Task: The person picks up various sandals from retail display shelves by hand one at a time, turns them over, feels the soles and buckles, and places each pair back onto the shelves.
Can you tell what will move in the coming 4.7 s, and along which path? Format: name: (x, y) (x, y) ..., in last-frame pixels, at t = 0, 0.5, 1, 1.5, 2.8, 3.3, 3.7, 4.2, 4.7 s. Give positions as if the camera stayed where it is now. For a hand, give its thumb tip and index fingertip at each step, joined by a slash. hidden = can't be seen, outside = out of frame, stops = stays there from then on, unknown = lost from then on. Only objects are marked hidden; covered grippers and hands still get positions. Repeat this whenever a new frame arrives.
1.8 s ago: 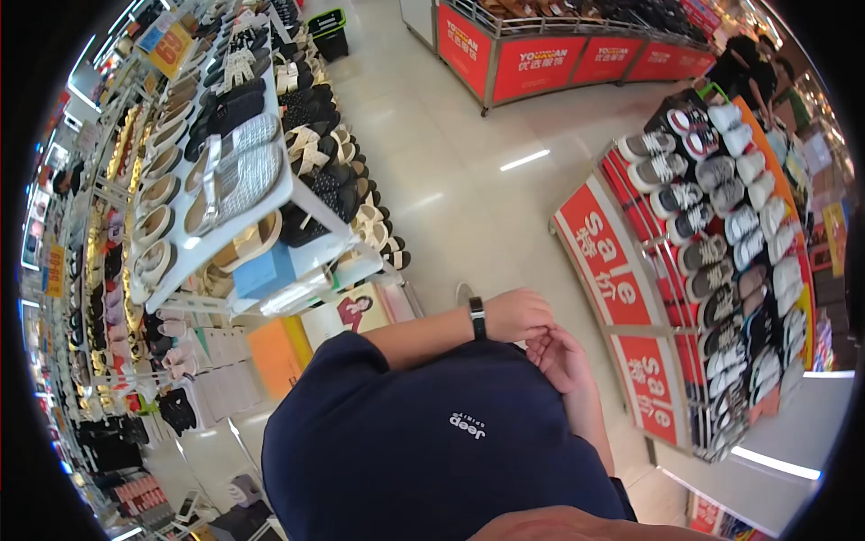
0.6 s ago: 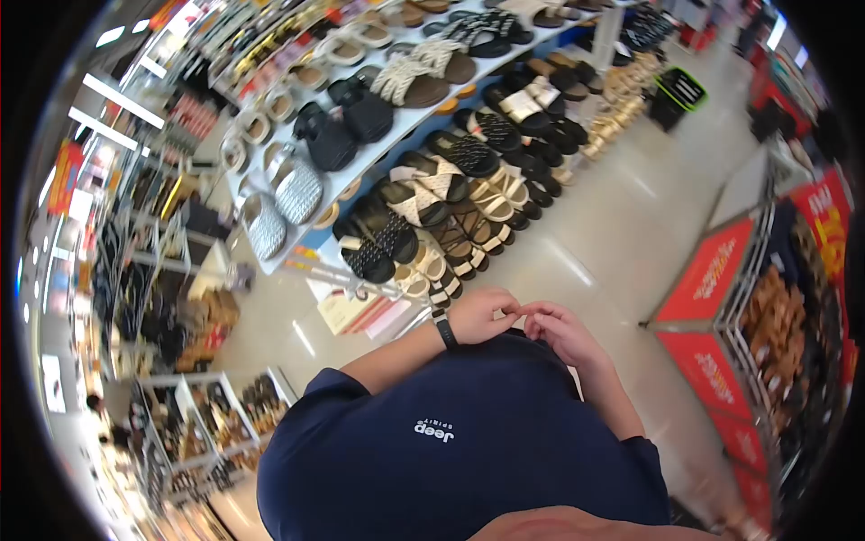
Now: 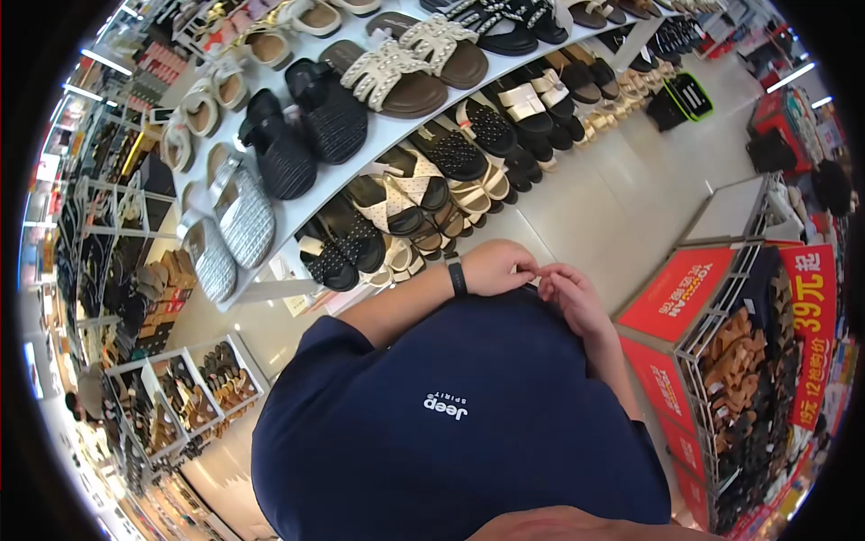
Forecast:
white strappy sandal with brown footbed: (493, 179) (493, 179) (493, 179) (493, 179) (493, 179) (493, 179) (493, 179) (508, 179) (574, 229)
left hand: (528, 276)/(532, 272) (510, 198)/(512, 196) (590, 175)/(589, 170) (592, 195)/(589, 191) outside outside unknown
right hand: (553, 276)/(539, 272) (531, 205)/(521, 189) (598, 170)/(593, 171) (608, 179)/(594, 185) (506, 278)/(505, 281) (527, 222)/(527, 225) unknown

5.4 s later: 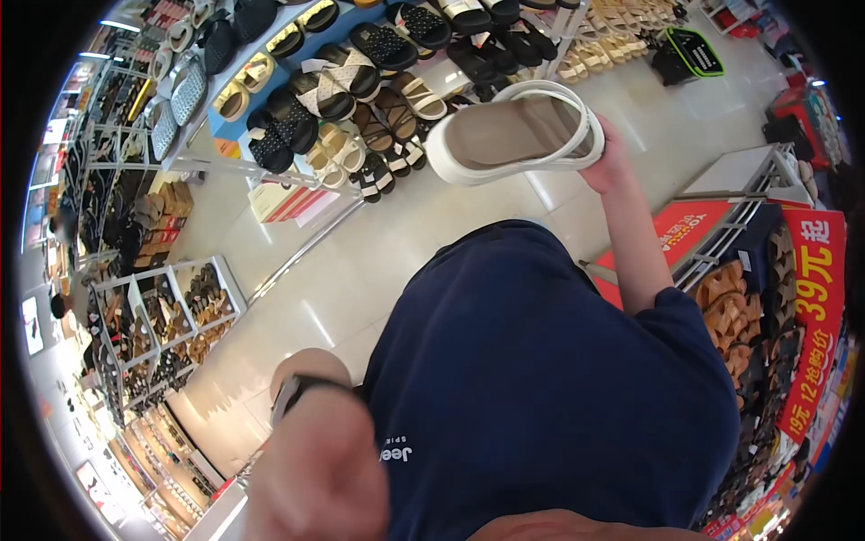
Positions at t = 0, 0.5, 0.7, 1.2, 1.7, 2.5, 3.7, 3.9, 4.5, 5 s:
white strappy sandal with brown footbed: (514, 134) (543, 176) (556, 167) (559, 175) (586, 144) (594, 146) (603, 136) (612, 145) stops
left hand: outside (531, 219)/(478, 164) (532, 202)/(496, 170) (485, 163)/(511, 184) (567, 195)/(549, 175) (580, 215)/(554, 176) (605, 229)/(563, 182) (612, 240)/(567, 186) (611, 239)/(564, 186) (601, 240)/(555, 191)
right hand: (592, 114)/(567, 106) (594, 132)/(574, 139) (615, 130)/(587, 135) (615, 135)/(604, 161) (636, 100)/(613, 91) (639, 99)/(628, 83) (663, 143)/(654, 91) (655, 137)/(652, 101) (677, 134)/(667, 74) (693, 142)/(668, 69)

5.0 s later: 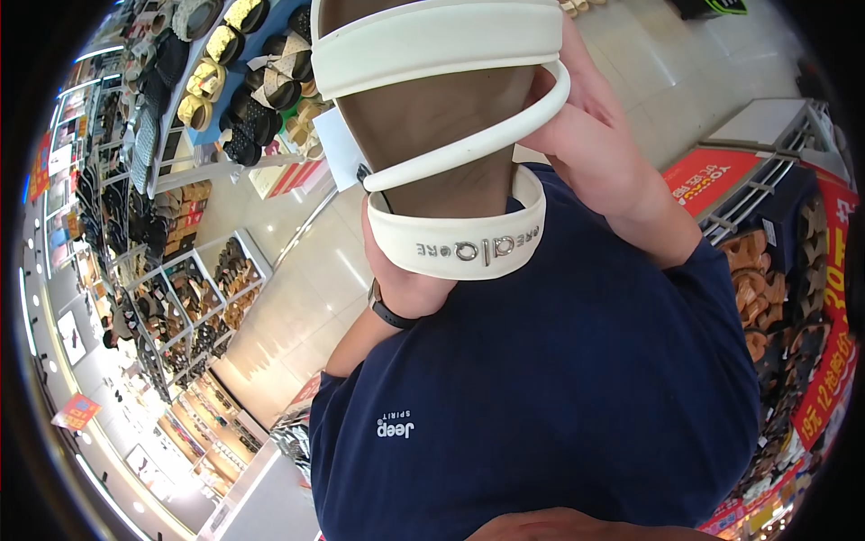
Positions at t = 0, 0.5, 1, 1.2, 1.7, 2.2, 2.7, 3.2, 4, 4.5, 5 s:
white strappy sandal with brown footbed: (439, 122) (382, 113) (377, 133) (393, 141) (303, 159) (237, 142) (314, 83) (416, 32) (421, 42) (410, 38) (410, 38)
left hand: (466, 241)/(406, 186) (392, 185)/(408, 157) (391, 187)/(384, 165) (382, 200)/(366, 160) (275, 168)/(285, 164) (233, 143)/(250, 136) (273, 112)/(286, 108) (305, 121)/(306, 123) (329, 93)/(331, 92) (314, 119)/(316, 118) (337, 148)/(337, 152)
right hand: (499, 98)/outside (532, 32)/(508, 36) (494, 80)/(485, 72) (462, 79)/(454, 74) (336, 135)/(350, 144) (281, 111)/(292, 113) (365, 69)/(362, 77) (427, 42)/(427, 44) (425, 50)/(437, 46) (476, 76)/(482, 79) (501, 138)/(506, 136)

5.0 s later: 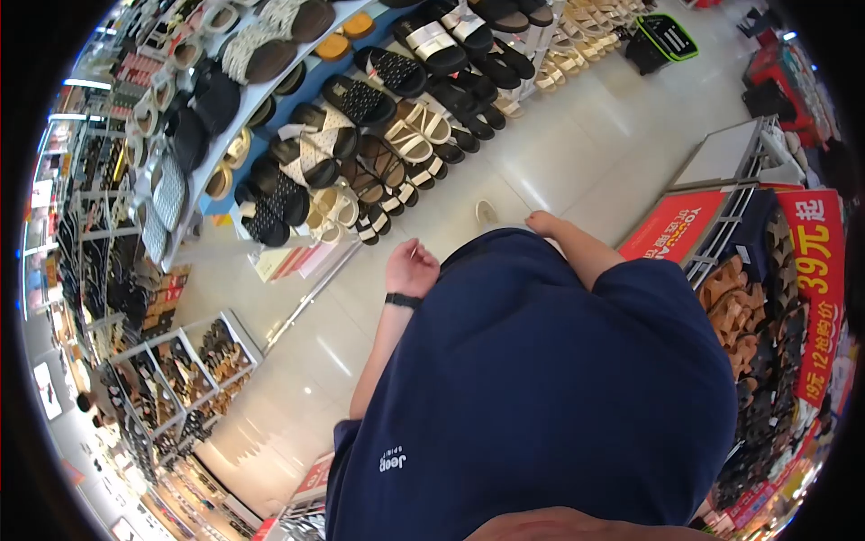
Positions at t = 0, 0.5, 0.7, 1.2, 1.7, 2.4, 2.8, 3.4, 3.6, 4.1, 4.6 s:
black slide sandal with tan footbed: (503, 14) (503, 14) (503, 14) (503, 14) (503, 14) (503, 14) (503, 14) outside outside outside outside
left hand: (413, 239)/(414, 243) (446, 219)/(448, 224) (479, 190)/(484, 195) (558, 162)/(559, 166) (539, 168)/(547, 169) (464, 96)/(471, 98) (442, 89)/(445, 91) (448, 55)/(454, 56) (471, 21)/(474, 26) outside/(518, 3) outside/(508, 5)
right hand: (528, 222)/(530, 220) (562, 236)/(566, 232) (578, 222)/(581, 218) (626, 195)/(624, 196) (599, 179)/(598, 182) (544, 84)/(539, 90) (531, 31)/(530, 44) (524, 5)/(519, 10) outside/(556, 5) outside outside

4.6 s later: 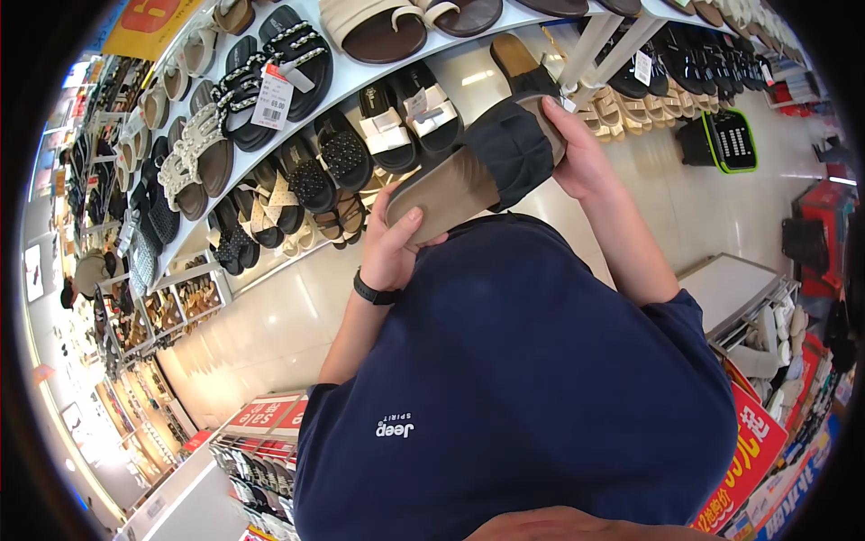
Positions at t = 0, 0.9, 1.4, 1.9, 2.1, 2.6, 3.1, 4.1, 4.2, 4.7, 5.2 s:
black slide sandal with tan footbed: (476, 169) (469, 153) (486, 169) (496, 169) (490, 166) (478, 167) (472, 158) (462, 167) (453, 168) (445, 184) (527, 180)
left hand: (417, 213)/(410, 184) (424, 233)/(381, 174) (438, 249)/(430, 197) (462, 282)/(447, 212) (466, 280)/(444, 215) (461, 277)/(432, 218) (457, 261)/(429, 210) (392, 251)/(384, 191) (370, 225)/(370, 187) (379, 182)/(372, 165) (486, 175)/(453, 157)
right hand: (554, 102)/(520, 106) (552, 124)/(528, 107) (559, 111)/(546, 102) (574, 88)/(548, 83) (564, 78)/(536, 74) (539, 68)/(505, 73) (529, 63)/(502, 64) (529, 141)/(510, 68) (519, 145)/(506, 82) (514, 178)/(507, 164) (594, 176)/(587, 156)

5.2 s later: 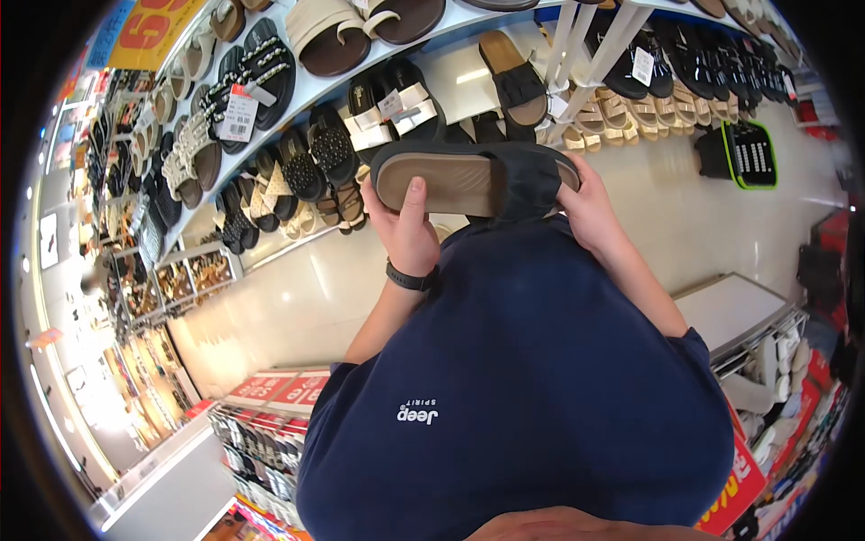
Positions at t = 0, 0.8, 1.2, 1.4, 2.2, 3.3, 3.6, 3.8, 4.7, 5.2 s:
black slide sandal with tan footbed: (476, 184) (497, 208) (488, 181) (466, 191) (454, 111) (469, 93) stops
left hand: (415, 182)/(388, 164) (455, 232)/(418, 199) (446, 187)/(413, 160) (388, 167)/(397, 161) (331, 184)/(336, 176) (330, 178)/(336, 172) (353, 179)/(356, 173) (367, 177)/(368, 172) (519, 178)/(520, 182) (555, 192)/(553, 190)
right hand: (547, 181)/(543, 160) (574, 192)/(580, 165) (558, 186)/(563, 165) (532, 187)/(528, 171) (495, 141)/(486, 141) (499, 133)/(502, 135) (518, 142)/(515, 145) (535, 139)/(531, 142) (565, 126)/(564, 132) (616, 194)/(614, 199)

